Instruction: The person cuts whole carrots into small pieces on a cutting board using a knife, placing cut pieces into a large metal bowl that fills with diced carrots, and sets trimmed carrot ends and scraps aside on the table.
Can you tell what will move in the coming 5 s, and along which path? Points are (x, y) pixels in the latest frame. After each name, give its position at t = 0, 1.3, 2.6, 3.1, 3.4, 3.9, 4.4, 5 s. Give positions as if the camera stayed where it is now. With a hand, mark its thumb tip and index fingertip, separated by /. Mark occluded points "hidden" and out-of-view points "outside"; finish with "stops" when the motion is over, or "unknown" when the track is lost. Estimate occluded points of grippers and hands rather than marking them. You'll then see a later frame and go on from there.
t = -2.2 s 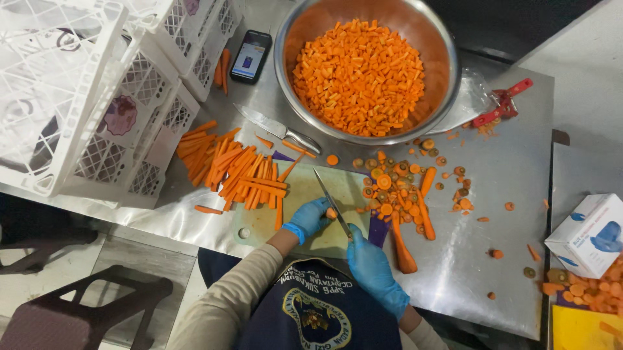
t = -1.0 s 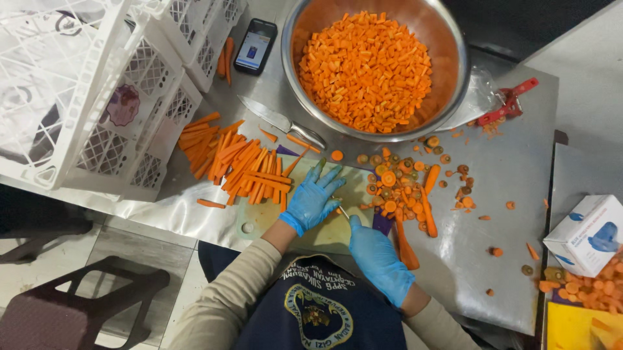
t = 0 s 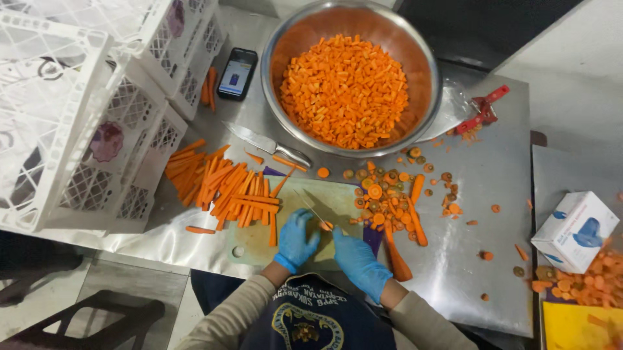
kitchen knife: (318, 211) (323, 208) (316, 210) (362, 207) (368, 214) (371, 205) (318, 202) (316, 199)
peeled carrot: (324, 224) (317, 216) (315, 219) (314, 201) (270, 187) (265, 198) stops
carrot half: hidden (336, 194) (336, 194) (336, 194) (336, 194) (335, 210) (320, 212) (318, 207)
left hand: (320, 231)/(315, 212) (313, 230)/(300, 203) (301, 221)/(309, 190) (325, 234)/(333, 217) (269, 226)/(278, 206) (339, 208)/(344, 201) (322, 223)/(305, 194) (323, 219)/(304, 193)
right hand: (341, 246)/(339, 229) (339, 245)/(341, 225) (327, 240)/(326, 215) (361, 241)/(374, 219) (365, 245)/(377, 226) (369, 236)/(382, 216) (339, 235)/(333, 212) (334, 231)/(329, 208)

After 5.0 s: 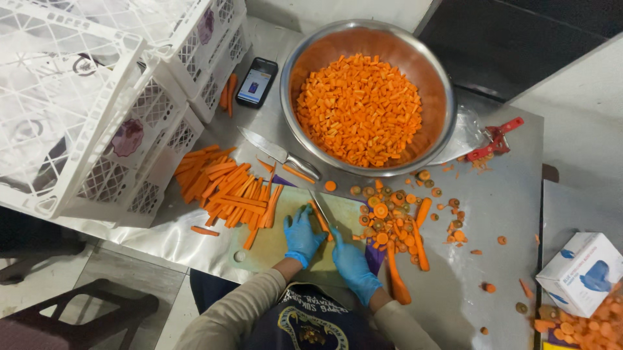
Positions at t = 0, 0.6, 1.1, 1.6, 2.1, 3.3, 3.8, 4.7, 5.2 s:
kitchen knife: (321, 212) (319, 213) (362, 220) (405, 227) (439, 222) (339, 212) (326, 217) (355, 226) (331, 219)
carrot half: (322, 221) (322, 225) (313, 211) (280, 211) stops
slender peeled carrot: (421, 249) (421, 249) (421, 249) (421, 249) hidden (314, 224) (319, 237) (320, 228) (322, 236)
left hand: (326, 233)/(310, 205) (310, 217)/(319, 192) (324, 242)/(331, 224) (308, 243)/(314, 228) (316, 246)/(318, 232) (313, 244)/(324, 234) (316, 242)/(316, 235) (323, 242)/(317, 223) (325, 241)/(326, 230)
right hand: (336, 246)/(333, 223) (333, 241)/(327, 216) (358, 250)/(372, 228) (390, 269)/(417, 240) (409, 250)/(443, 231) (341, 237)/(348, 215) (342, 260)/(339, 235) (356, 252)/(366, 230) (343, 259)/(347, 241)

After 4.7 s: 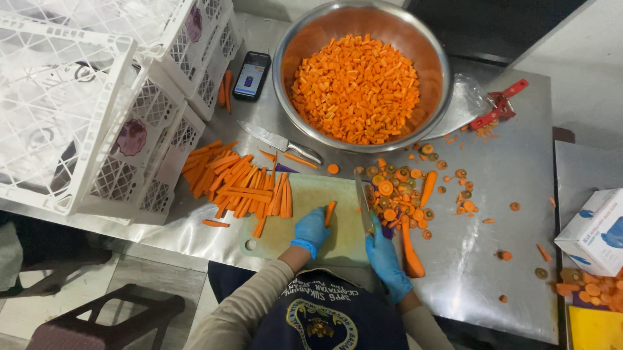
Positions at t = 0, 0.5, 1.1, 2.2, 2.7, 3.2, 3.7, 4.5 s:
kitchen knife: (364, 207) (338, 202) (345, 206) (327, 202) (325, 200) (322, 202) (331, 194) (434, 166)
slender peeled carrot: (329, 213) (331, 220) (325, 208) (325, 210) (327, 213) (324, 209) (326, 205) (286, 186)
left hand: (333, 226)/(326, 208) (335, 224)/(335, 214) (334, 218)/(319, 199) (331, 221)/(320, 196) (330, 225)/(321, 199) (330, 224)/(322, 199) (333, 219)/(321, 193) (308, 221)/(310, 201)
right hand: (367, 233)/(375, 211) (354, 240)/(357, 222) (354, 237)/(357, 212) (338, 239)/(340, 216) (337, 240)/(339, 215) (334, 239)/(335, 216) (341, 228)/(342, 203) (422, 191)/(455, 163)

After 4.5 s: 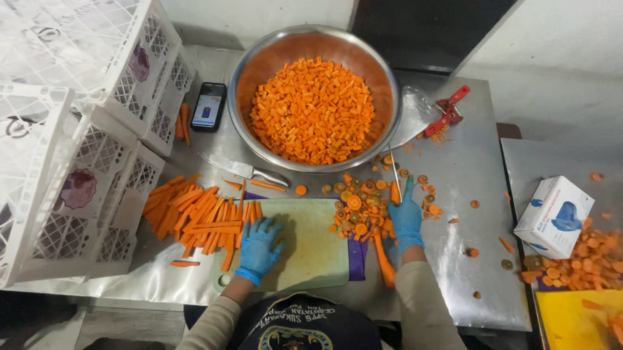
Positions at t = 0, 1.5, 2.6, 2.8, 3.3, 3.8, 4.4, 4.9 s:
kitchen knife: (396, 175) (314, 216) (319, 219) (347, 209) (307, 224) (305, 226) (312, 236) (301, 224)
short peeled carrot: (395, 192) (313, 235) (309, 239) (308, 244) (307, 239) stops
left hand: (282, 245)/(281, 224) (311, 249)/(311, 230) (305, 252)/(304, 237) (309, 249)/(313, 234) (311, 243)/(310, 231) (308, 248)/(300, 231) (305, 241)/(307, 218) (308, 247)/(302, 230)
right hand: (389, 200)/(414, 170) (324, 239)/(324, 216) (326, 242)/(330, 220) (347, 239)/(355, 218) (328, 260)/(328, 239) (330, 261)/(327, 248) (329, 259)/(328, 249) (326, 255)/(326, 242)

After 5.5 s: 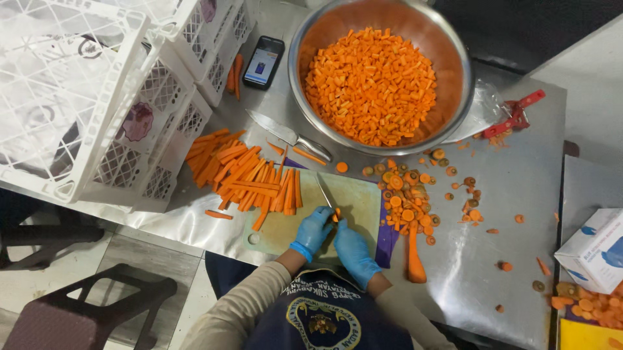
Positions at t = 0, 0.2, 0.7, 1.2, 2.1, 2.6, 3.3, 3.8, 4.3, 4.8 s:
kitchen knife: (327, 195) (333, 194) (335, 200) (331, 198) (330, 204) (381, 195) (411, 192) (359, 207) (340, 205) (342, 207)
short peeled carrot: (336, 215) (337, 213) (330, 209) (330, 208) (330, 213) (309, 191) (299, 192) stops
carrot half: hidden (362, 200) (362, 200) (362, 200) (362, 200) (362, 200) (370, 201) (341, 223) stops
left hand: (333, 224)/(335, 208) (342, 219)/(335, 205) (334, 220)/(321, 195) (330, 221)/(320, 195) (321, 215)/(326, 183) (320, 220)/(326, 204) (368, 200)/(369, 193) (336, 228)/(335, 208) (339, 226)/(335, 207) (341, 226)/(336, 207)
right hand: (338, 228)/(342, 216) (344, 226)/(346, 217) (344, 236)/(349, 211) (340, 239)/(343, 213) (337, 236)/(341, 212) (373, 230)/(385, 214) (390, 224)/(414, 209) (359, 233)/(363, 224) (353, 247)/(356, 221) (355, 244)/(356, 220)

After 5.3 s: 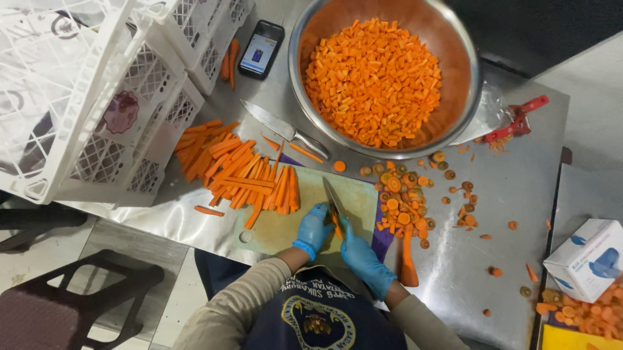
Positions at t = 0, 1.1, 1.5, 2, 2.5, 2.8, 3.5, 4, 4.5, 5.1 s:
kitchen knife: (333, 201) (422, 222) (411, 222) (352, 203) (360, 203) (379, 205) (342, 203) (333, 193) (382, 202) (340, 207)
carrot half: (336, 225) (297, 181) (304, 191) stops
large tapered carrot: (408, 264) (404, 260) (386, 249) (337, 223) (336, 217) (336, 219) (333, 226) (328, 224) (339, 226) (338, 223)
left hand: (334, 225)/(330, 208) (301, 203)/(310, 194) (373, 268)/(381, 234) (322, 225)/(332, 214) (331, 227)/(333, 212) (330, 220)/(332, 211) (310, 235)/(316, 222) (312, 230)/(316, 222) (322, 230)/(324, 218) (332, 227)/(329, 219)
right hand: (343, 241)/(344, 214) (399, 256)/(429, 235) (380, 252)/(403, 236) (361, 241)/(362, 220) (362, 225)/(370, 202) (378, 239)/(387, 216) (356, 255)/(356, 230) (342, 230)/(343, 203) (377, 234)/(392, 210) (350, 252)/(352, 222)

